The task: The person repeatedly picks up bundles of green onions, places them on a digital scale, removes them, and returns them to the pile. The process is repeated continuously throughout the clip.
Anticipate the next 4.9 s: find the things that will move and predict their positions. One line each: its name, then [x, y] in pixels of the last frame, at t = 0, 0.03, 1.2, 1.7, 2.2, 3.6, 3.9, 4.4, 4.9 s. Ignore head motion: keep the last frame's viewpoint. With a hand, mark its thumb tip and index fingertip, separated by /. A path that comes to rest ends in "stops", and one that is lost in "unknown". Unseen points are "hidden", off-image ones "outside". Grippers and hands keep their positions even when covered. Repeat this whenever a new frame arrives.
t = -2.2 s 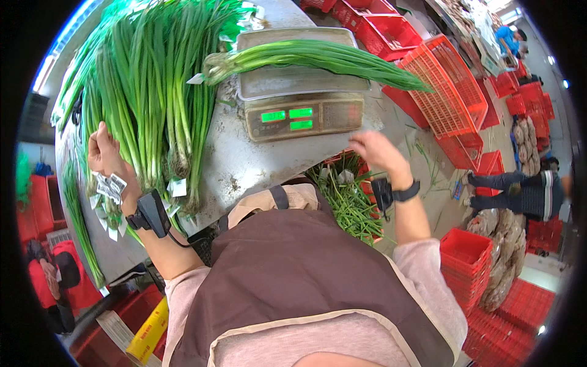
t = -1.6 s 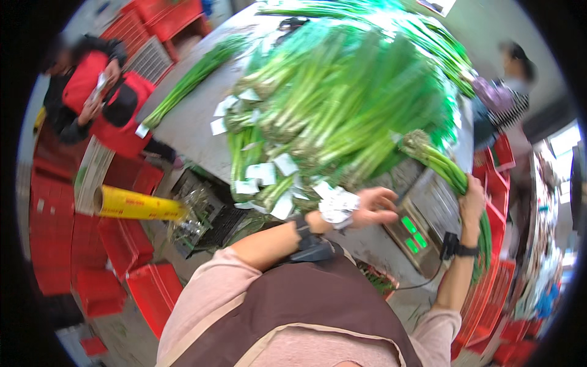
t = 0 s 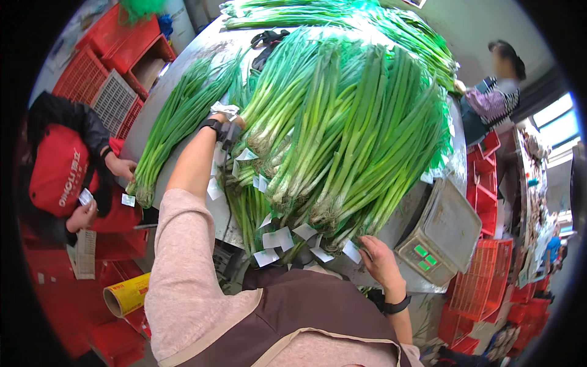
netted green onion bundle: [278, 96] [278, 96] [480, 254] [461, 244] [457, 238] [456, 242] [456, 242] [456, 242] [448, 244]
left hand: [246, 124]/[237, 122] [245, 122]/[236, 120] [412, 227]/[426, 223] [418, 178]/[433, 164] [384, 217]/[385, 211] [383, 250]/[378, 251] [381, 234]/[363, 243] [408, 238]/[392, 244] [412, 269]/[409, 267]
right hand: [362, 251]/[362, 239] [362, 253]/[363, 241] [473, 249]/[476, 242] [443, 318]/[444, 314] [464, 261]/[472, 250] [485, 237]/[489, 229] [478, 315]/[476, 310] [432, 325]/[423, 324] [447, 318]/[441, 316]

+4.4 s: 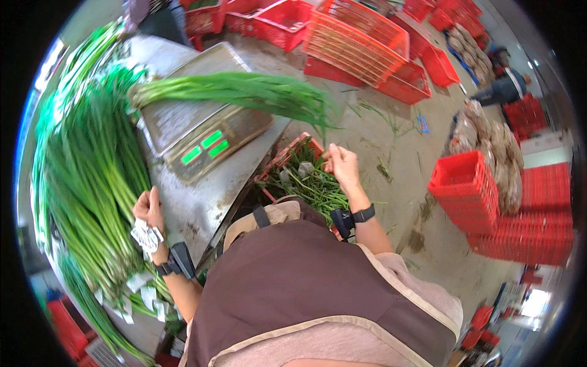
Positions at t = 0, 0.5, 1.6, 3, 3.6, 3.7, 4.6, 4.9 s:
netted green onion bundle: [234, 89] [239, 91] [217, 102] [220, 89] [212, 90] [213, 89] [106, 210] [70, 275]
left hand: [153, 187]/[156, 207] [205, 175]/[206, 175] [313, 154]/[305, 157] [263, 139]/[269, 143] [275, 147]/[277, 153] [272, 147]/[275, 152] [100, 221]/[98, 200] [73, 317]/[69, 308]
right hand: [331, 144]/[325, 156] [344, 113]/[338, 119] [317, 154]/[305, 144] [239, 91]/[224, 82] [235, 111]/[225, 73] [236, 107]/[227, 71] [200, 127]/[148, 112] [180, 130]/[153, 112]

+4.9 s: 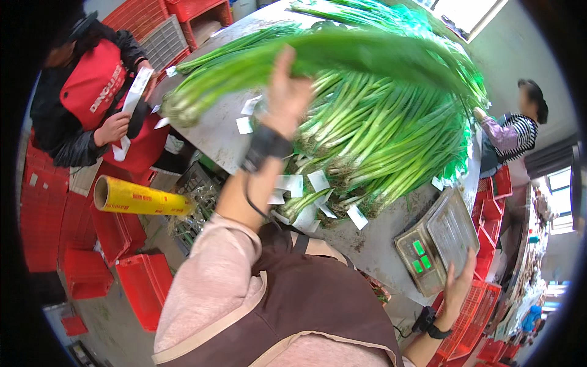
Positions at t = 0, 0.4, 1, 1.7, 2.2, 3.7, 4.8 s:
netted green onion bundle: [307, 53] [245, 51] stops
netted green onion bundle: hidden [337, 73] [348, 65] [457, 143] [453, 291] [448, 260] [437, 258]
left hand: [286, 51]/[294, 48] [307, 85]/[295, 67] [324, 85]/[326, 90] [369, 216]/[389, 185] [416, 210]/[434, 212] [393, 182]/[393, 189] [410, 269]/[412, 274]
right hand: [455, 265]/[471, 248] [388, 251]/[397, 230] [376, 259]/[384, 243] [446, 214]/[445, 185] [472, 329]/[474, 315] [387, 300]/[384, 297] [445, 313]/[447, 306]

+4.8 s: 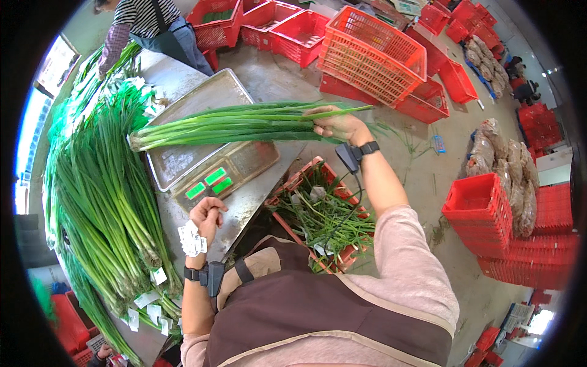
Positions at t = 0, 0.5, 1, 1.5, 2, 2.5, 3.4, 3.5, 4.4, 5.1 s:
netted green onion bundle: [248, 124] [237, 128] [248, 127] [239, 132] [247, 137] [237, 127] [237, 127] [233, 119] [84, 299] [93, 303]
broken green onion leaf: [339, 112] [328, 127] [330, 135] [317, 158] [397, 183] hidden hidden hidden hidden hidden
left hand: [216, 208]/[222, 206] [225, 158]/[229, 159] [246, 125]/[247, 117] [254, 140]/[253, 137] [242, 137]/[241, 129] [263, 166]/[264, 162] [236, 244]/[235, 238] [225, 249]/[224, 241] [98, 349]/[92, 336] [102, 277]/[97, 276]
right hand: [314, 122]/[304, 118] [292, 139]/[282, 135] [278, 130]/[275, 131] [272, 138]/[271, 140] [400, 139]/[392, 137] [357, 157]/[357, 149] [232, 125]/[232, 97] [193, 143]/[188, 104] [135, 288]/[121, 290] [174, 280]/[163, 274]

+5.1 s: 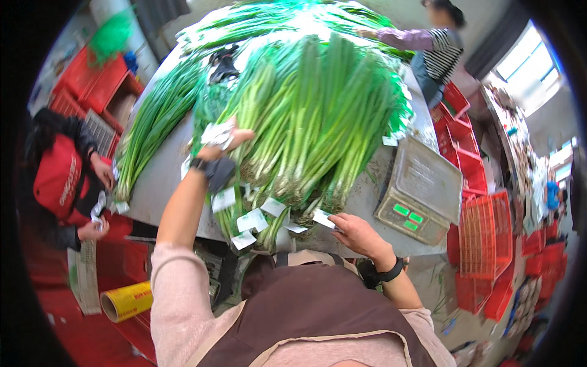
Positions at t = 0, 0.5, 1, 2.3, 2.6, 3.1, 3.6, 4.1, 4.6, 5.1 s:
slim netted green onion bundle: [252, 101] [452, 154] [443, 194] [429, 194] stops
single green onion: hidden hidden hidden hidden hidden hidden hidden [389, 97] [401, 93] [406, 97]
left hand: [255, 137]/[242, 125] [385, 193]/[395, 164] [406, 172]/[416, 154] [371, 148]/[373, 144] [385, 137]/[387, 125] [372, 146]/[379, 146] [350, 132]/[347, 129] [351, 135]/[350, 129] [355, 138]/[356, 131] [378, 143]/[381, 135]
right hand: [334, 235]/[330, 220] [368, 239]/[368, 226] [393, 288]/[395, 281] [383, 258]/[384, 250] [392, 237]/[391, 226] [422, 149]/[419, 150] [407, 131]/[408, 133] [404, 128]/[407, 128] [421, 124]/[421, 126] [432, 126]/[431, 132]

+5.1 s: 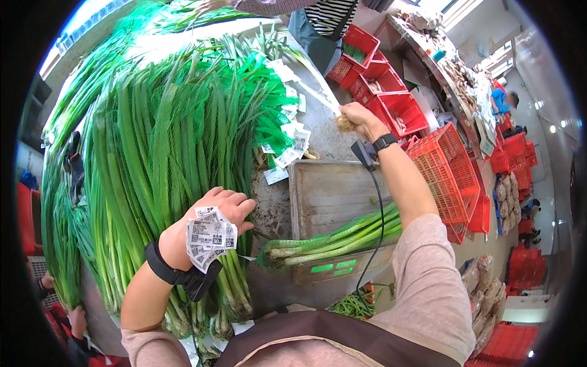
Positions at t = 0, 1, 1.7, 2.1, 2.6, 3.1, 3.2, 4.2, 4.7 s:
slim netted green onion bundle: [353, 237] [353, 237] [353, 237] [353, 237] [355, 230] [375, 196] [384, 187] [394, 245] [409, 271]
single green onion: [289, 78] [328, 247] [356, 211] [366, 235] [357, 230] [375, 187] [392, 175] [410, 335] [403, 333]
left hand: [247, 226]/[246, 209] [282, 315]/[288, 294] [300, 220]/[309, 208] [316, 279]/[319, 271] [318, 317]/[315, 308] [320, 314]/[316, 304] [328, 313]/[324, 302] [400, 288]/[399, 285] [405, 307]/[411, 304]
right hand: [337, 108]/[337, 116] [321, 310]/[328, 303] [371, 312]/[373, 305] [384, 284]/[391, 281] [363, 238]/[369, 209] [375, 200]/[371, 185] [384, 188]/[377, 174] [401, 344]/[400, 336] [398, 344]/[395, 335]

